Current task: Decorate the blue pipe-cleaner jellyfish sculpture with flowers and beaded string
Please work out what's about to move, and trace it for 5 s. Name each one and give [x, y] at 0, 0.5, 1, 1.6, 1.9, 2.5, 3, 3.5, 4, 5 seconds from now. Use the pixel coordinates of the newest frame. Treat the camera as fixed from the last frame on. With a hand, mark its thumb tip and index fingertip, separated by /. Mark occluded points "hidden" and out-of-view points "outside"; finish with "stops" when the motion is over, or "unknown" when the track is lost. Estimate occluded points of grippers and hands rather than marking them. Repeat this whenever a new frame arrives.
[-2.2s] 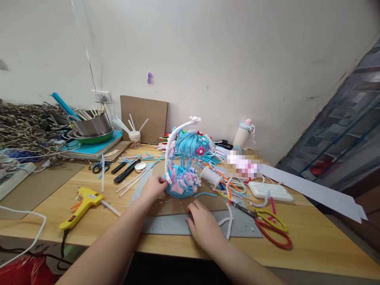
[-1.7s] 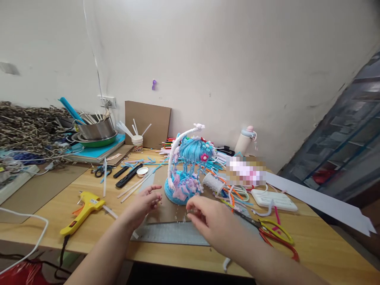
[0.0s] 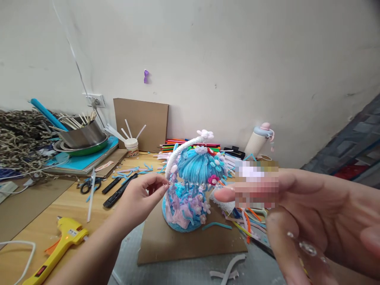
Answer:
clear beaded string: [261, 207] [263, 202] [265, 200] [234, 179] [231, 161] [241, 162] [226, 152] [216, 159] [225, 179] [227, 230]
left hand: [169, 186]/[169, 188] [175, 193]/[175, 194] [173, 190]/[174, 193] [165, 180]/[165, 182] [167, 181]/[168, 182] [170, 181]/[171, 182] [169, 180]/[169, 181] [167, 167]/[169, 158] [180, 168]/[183, 157] [128, 180]/[130, 185]

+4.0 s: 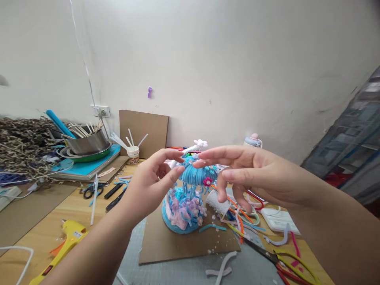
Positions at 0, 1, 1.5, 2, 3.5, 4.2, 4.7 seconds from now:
blue pipe-cleaner jellyfish sculpture: [186, 191] [186, 191] [186, 191] [186, 191] [187, 189] [180, 200] [179, 192]
clear beaded string: [214, 174] [216, 211] [172, 253] [175, 247] [198, 239] [183, 252] [177, 249]
left hand: [182, 167]/[184, 159] [142, 176]/[143, 181] [161, 242]/[167, 243] [172, 235]/[185, 226] [168, 191]/[165, 194] [155, 224]/[154, 226] [151, 232]/[154, 234]
right hand: [218, 174]/[196, 160] [239, 203]/[241, 210] [169, 241]/[163, 244] [183, 233]/[178, 234] [208, 236]/[209, 224] [203, 205]/[202, 204] [205, 202]/[204, 200]

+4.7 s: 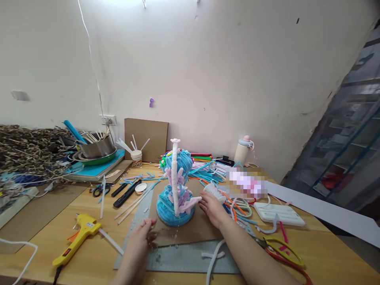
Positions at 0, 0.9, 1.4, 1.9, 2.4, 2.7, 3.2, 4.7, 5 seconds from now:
clear beaded string: [176, 234] [193, 237] [188, 235] [198, 231] [193, 220] [187, 199] [196, 196] [200, 212] [197, 209]
left hand: [154, 218]/[156, 220] [194, 254]/[197, 248] [174, 232]/[171, 217] unknown
right hand: [200, 194]/[199, 192] [198, 257]/[191, 261] [201, 229]/[200, 256] [211, 238]/[215, 268] [208, 177]/[204, 192] [200, 163]/[197, 174] [200, 183]/[192, 187] [186, 202]/[181, 201] [185, 197]/[183, 200]

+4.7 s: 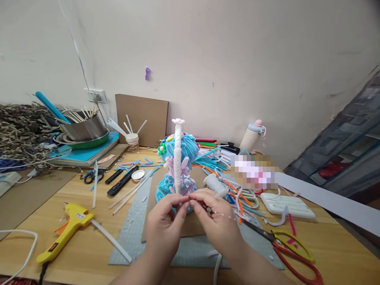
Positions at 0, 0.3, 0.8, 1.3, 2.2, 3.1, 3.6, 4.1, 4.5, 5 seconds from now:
clear beaded string: [208, 209] [203, 205] [205, 205] [200, 226] [207, 229] [212, 229] [203, 216] [212, 205] [221, 197] [216, 206]
left hand: [187, 204]/[190, 201] [178, 202]/[184, 195] [178, 195]/[179, 189] [193, 208]/[188, 209] unknown
right hand: [193, 201]/[186, 198] [191, 193]/[188, 197] [194, 190]/[190, 192] [201, 203]/[194, 201] [206, 214]/[201, 222] [202, 217]/[199, 221] [195, 196]/[189, 200] [196, 185]/[188, 187] [197, 185]/[191, 192] [197, 191]/[191, 197]

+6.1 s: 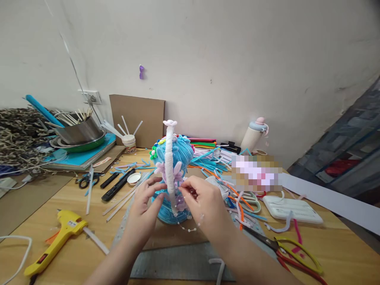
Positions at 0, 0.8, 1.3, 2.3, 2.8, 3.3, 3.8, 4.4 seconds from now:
clear beaded string: [191, 227] [189, 227] [180, 231] [198, 193] [199, 211] [198, 193] [187, 177] [128, 190]
left hand: [164, 192]/[169, 188] [169, 188]/[174, 184] [154, 183]/[153, 184] [138, 175]/[140, 176] [143, 177]/[154, 182] [152, 189]/[151, 199] [122, 191]/[125, 199] [88, 201]/[97, 194]
right hand: [183, 187]/[180, 193] [181, 188]/[179, 189] [180, 189]/[177, 191] [213, 185]/[198, 177] [215, 184]/[194, 178] [203, 194]/[189, 181] [200, 182]/[197, 180] [176, 175]/[178, 170]

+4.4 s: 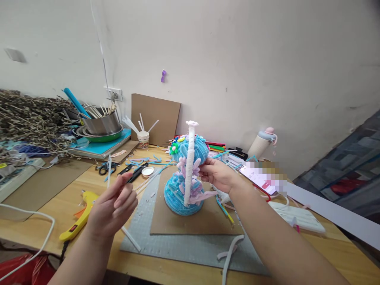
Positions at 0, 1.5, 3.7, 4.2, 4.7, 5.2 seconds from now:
clear beaded string: [156, 175] [154, 96] [280, 91] outside [238, 258] [187, 228]
left hand: [126, 179]/[132, 174] [219, 110]/[210, 109] [285, 106]/[291, 110] [192, 176]/[197, 168] [185, 191]/[190, 189] [181, 186]/[179, 183]
right hand: [195, 168]/[196, 164] [172, 143]/[169, 148] [305, 100]/[283, 117] outside unknown

